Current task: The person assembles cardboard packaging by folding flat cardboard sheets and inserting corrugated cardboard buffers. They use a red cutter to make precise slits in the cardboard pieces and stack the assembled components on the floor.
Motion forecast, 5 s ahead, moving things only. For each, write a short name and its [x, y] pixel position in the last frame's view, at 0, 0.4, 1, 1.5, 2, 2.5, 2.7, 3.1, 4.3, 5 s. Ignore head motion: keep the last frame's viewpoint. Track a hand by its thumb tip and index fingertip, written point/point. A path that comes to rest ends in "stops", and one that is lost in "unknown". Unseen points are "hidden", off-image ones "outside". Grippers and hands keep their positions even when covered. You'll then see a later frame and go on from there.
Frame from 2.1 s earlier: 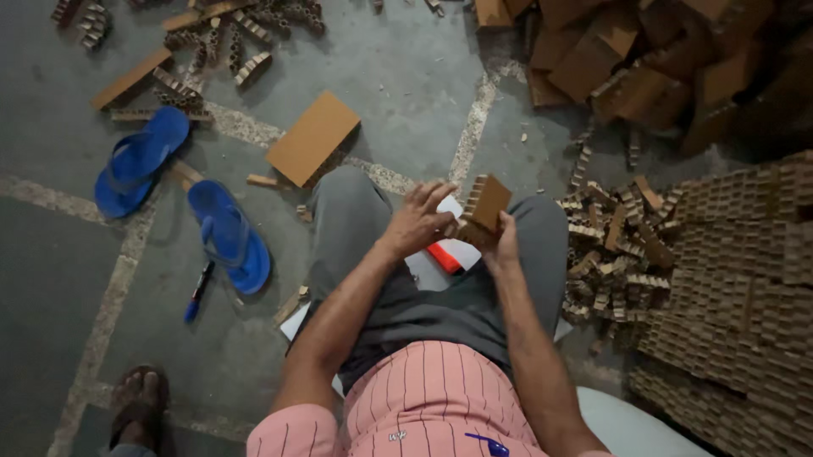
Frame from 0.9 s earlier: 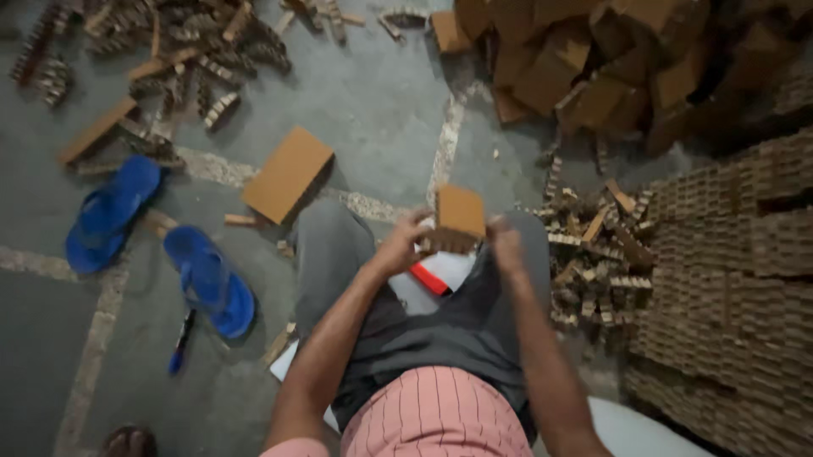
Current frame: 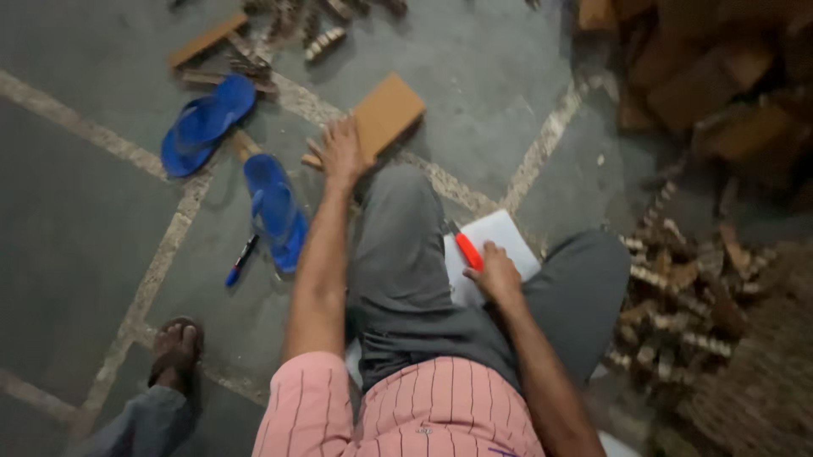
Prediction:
red utility cutter: [469, 250] [509, 217] [484, 153] [482, 145] [483, 210] [488, 279] stops
brown honeycomb cardboard sheet: [373, 121] [471, 149] [469, 154] [467, 149] [463, 145] [492, 196] [510, 222] [529, 225] [509, 204] hidden
left hand: [376, 159]/[349, 111] [456, 170]/[463, 124] [466, 168]/[468, 135] [467, 178]/[470, 136] [464, 176]/[465, 130] [481, 206]/[474, 183] [492, 234]/[493, 206] [493, 246]/[497, 230] [492, 232]/[500, 206] [392, 142]/[372, 113]
right hand: [472, 258]/[483, 242] [501, 237]/[515, 219] [482, 185]/[491, 154] [485, 173]/[489, 142] [486, 235]/[487, 206] [513, 221]/[535, 211] [523, 216]/[534, 205] [555, 220]/[535, 211] [622, 224]/[625, 225] outside

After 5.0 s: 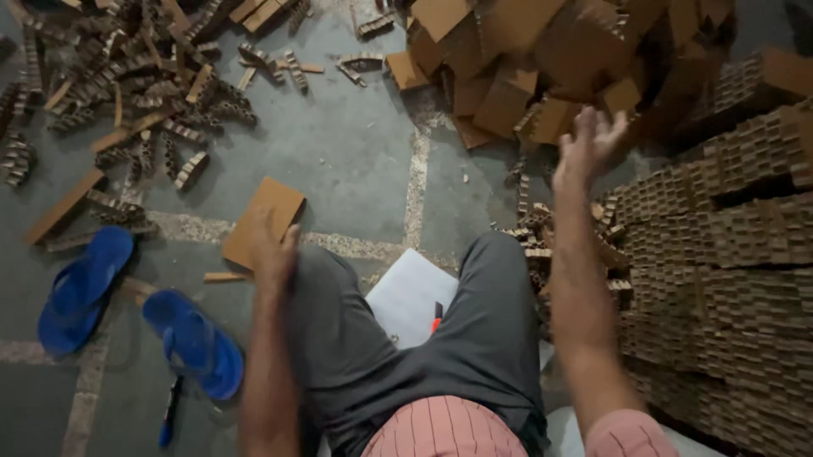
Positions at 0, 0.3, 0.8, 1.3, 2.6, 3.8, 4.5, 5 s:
red utility cutter: [437, 319] [447, 322] [430, 340] [441, 336] [347, 211] [316, 200] [354, 289] [390, 310]
brown honeycomb cardboard sheet: [264, 222] [280, 217] [367, 228] [381, 226] [375, 221] [374, 218] [366, 219] [434, 273]
left hand: [298, 229]/[270, 210] [287, 247]/[252, 217] [356, 238]/[343, 205] [359, 236]/[356, 214] [366, 233]/[361, 204] [364, 230]/[359, 203] [356, 233]/[351, 202] [424, 293]/[410, 266]
right hand: [591, 111]/[619, 113] [440, 295]/[445, 265] [429, 336]/[438, 313] [442, 352]/[461, 339] [386, 241]/[379, 210] [378, 229]/[373, 204] [411, 308]/[402, 282] [442, 272]/[449, 256]

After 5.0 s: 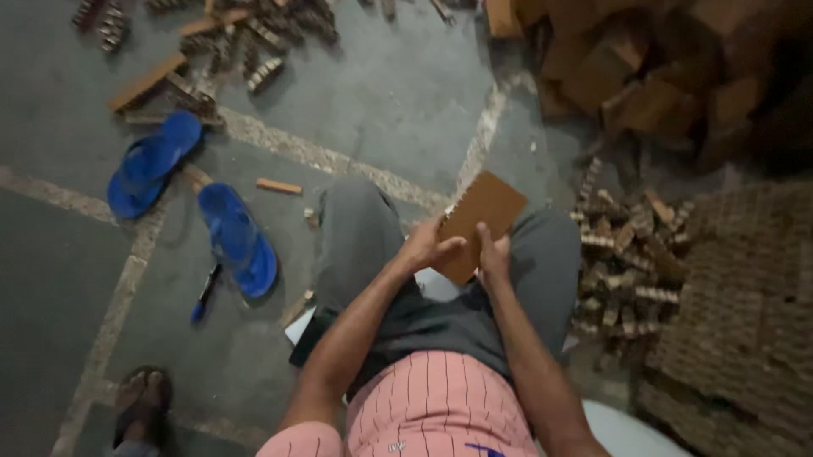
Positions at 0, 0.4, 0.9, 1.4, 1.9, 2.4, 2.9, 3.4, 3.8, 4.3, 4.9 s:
red utility cutter: [436, 249] [457, 269] stops
brown honeycomb cardboard sheet: [474, 226] [491, 224] [479, 239] [461, 230] [453, 236] [467, 217] [457, 221] hidden hidden hidden hidden
left hand: [461, 242]/[452, 213] [470, 251]/[463, 226] [466, 266]/[459, 248] [463, 250]/[465, 225] [453, 251]/[466, 228] [450, 237]/[457, 210] [439, 243]/[445, 228] [417, 220]/[411, 187] [440, 223]/[439, 186] [753, 231]/[767, 180] [795, 230]/[772, 219]
right hand: [482, 226]/[492, 212] [506, 228]/[501, 218] [499, 233]/[489, 226] [478, 225]/[478, 218] [466, 225]/[467, 226] [599, 216]/[643, 203] [481, 215]/[470, 209] [708, 98]/[740, 89] [739, 208]/[753, 207] [705, 259]/[753, 284] [719, 265]/[750, 295]

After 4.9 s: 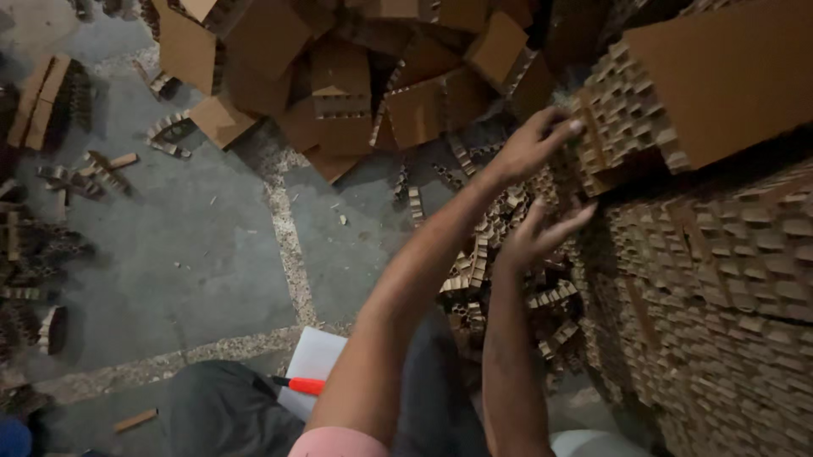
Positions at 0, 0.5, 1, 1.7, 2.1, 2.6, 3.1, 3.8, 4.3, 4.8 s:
red utility cutter: [305, 386] [305, 386] [305, 386] [312, 366] [316, 358] [303, 378] [354, 305] [323, 340] [217, 323] [213, 311]
stack of cardboard sheets: [692, 95] [676, 103] [554, 126] [107, 314] [93, 389] [122, 389] [90, 425] stops
brown honeycomb cardboard sheet: hidden hidden hidden hidden hidden hidden [106, 416] [294, 272] [301, 256] [301, 256]
left hand: [577, 124]/[570, 113] [562, 147]/[550, 121] [465, 164]/[455, 137] [145, 360]/[140, 350] [136, 429]/[148, 403] [147, 454]/[142, 439] [172, 422]/[90, 430] [264, 280]/[242, 262] [307, 282]/[280, 250] [302, 272]/[282, 246]
right hand: [544, 200]/[596, 203] [573, 199]/[594, 199] [491, 225]/[514, 200] [346, 359]/[339, 337] [360, 344]/[353, 328] [356, 351]/[342, 326] [336, 306]/[335, 295] [373, 304]/[374, 296] [314, 294]/[286, 269] [307, 283]/[287, 257]

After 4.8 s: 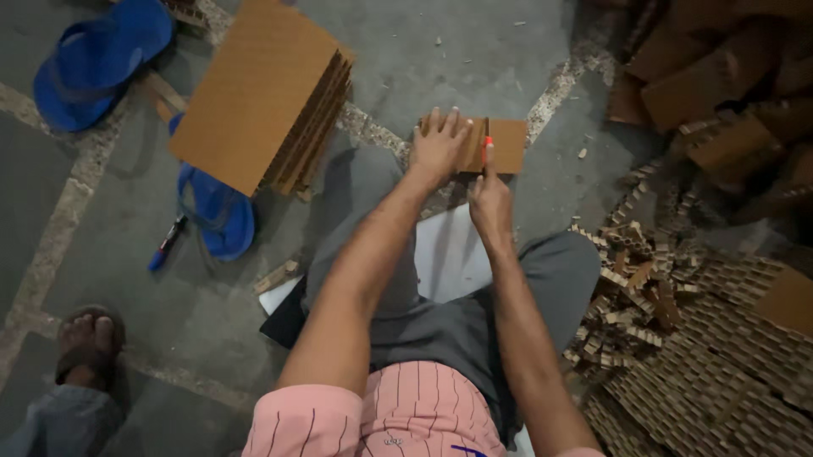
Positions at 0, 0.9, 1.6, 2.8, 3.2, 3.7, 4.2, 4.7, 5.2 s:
red utility cutter: [489, 146] [482, 136] [446, 243] [472, 268] stops
brown honeycomb cardboard sheet: [473, 145] [473, 145] [472, 148] [511, 240] [503, 236] [511, 200] [511, 201] [525, 199] hidden
left hand: [455, 156]/[469, 120] [455, 151]/[467, 122] [454, 157]/[460, 112] [494, 265]/[502, 253] [493, 250]/[509, 228] [504, 229]/[507, 199] [492, 239]/[497, 212] [417, 210]/[399, 167] [301, 146]/[213, 81]
right hand: [477, 177]/[493, 143] [479, 152]/[486, 129] [458, 253]/[466, 226] [525, 218]/[522, 208] [507, 230]/[517, 225] [698, 243]/[686, 240] [529, 203]/[516, 193] [559, 204]/[560, 184] [475, 235]/[493, 216]

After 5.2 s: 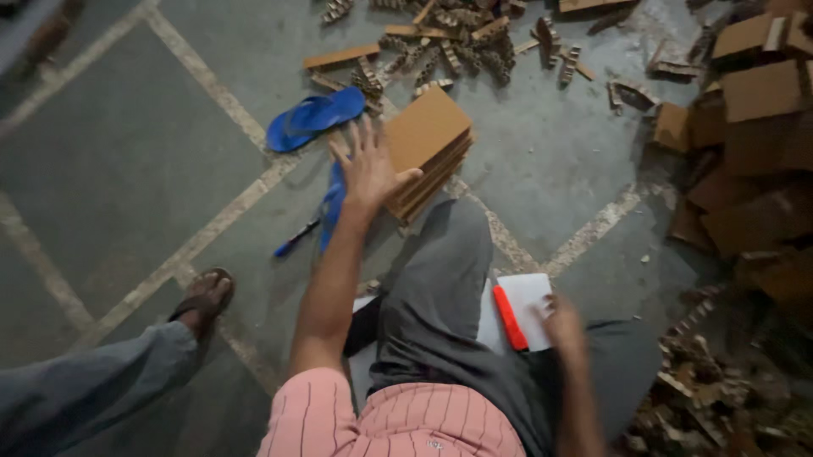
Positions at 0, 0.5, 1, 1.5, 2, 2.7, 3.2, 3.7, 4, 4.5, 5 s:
red utility cutter: [509, 317] [543, 272] [548, 273] [546, 214] [544, 209] [543, 201] [522, 283] [525, 342] stops
brown honeycomb cardboard sheet: [417, 137] [534, 158] [530, 238] [536, 228] [538, 226] [539, 226] [537, 217] [557, 291] [579, 300] [556, 320] [554, 319]
left hand: [417, 172]/[380, 118] [501, 203]/[509, 138] [512, 240]/[526, 212] [518, 238]/[532, 207] [520, 234]/[534, 205] [520, 230]/[535, 206] [514, 229]/[530, 196] [542, 298]/[541, 272] [548, 318]/[551, 297] [539, 328]/[544, 320] [541, 330]/[550, 314]
right hand: [529, 305]/[549, 294] [530, 292]/[535, 290] [538, 299]/[556, 273] [536, 251]/[553, 226] [537, 246]/[552, 220] [542, 224]/[550, 202] [520, 315]/[528, 291] [566, 295]/[579, 287] [592, 310]/[577, 297] [582, 311]/[582, 304] [560, 316]/[562, 320]

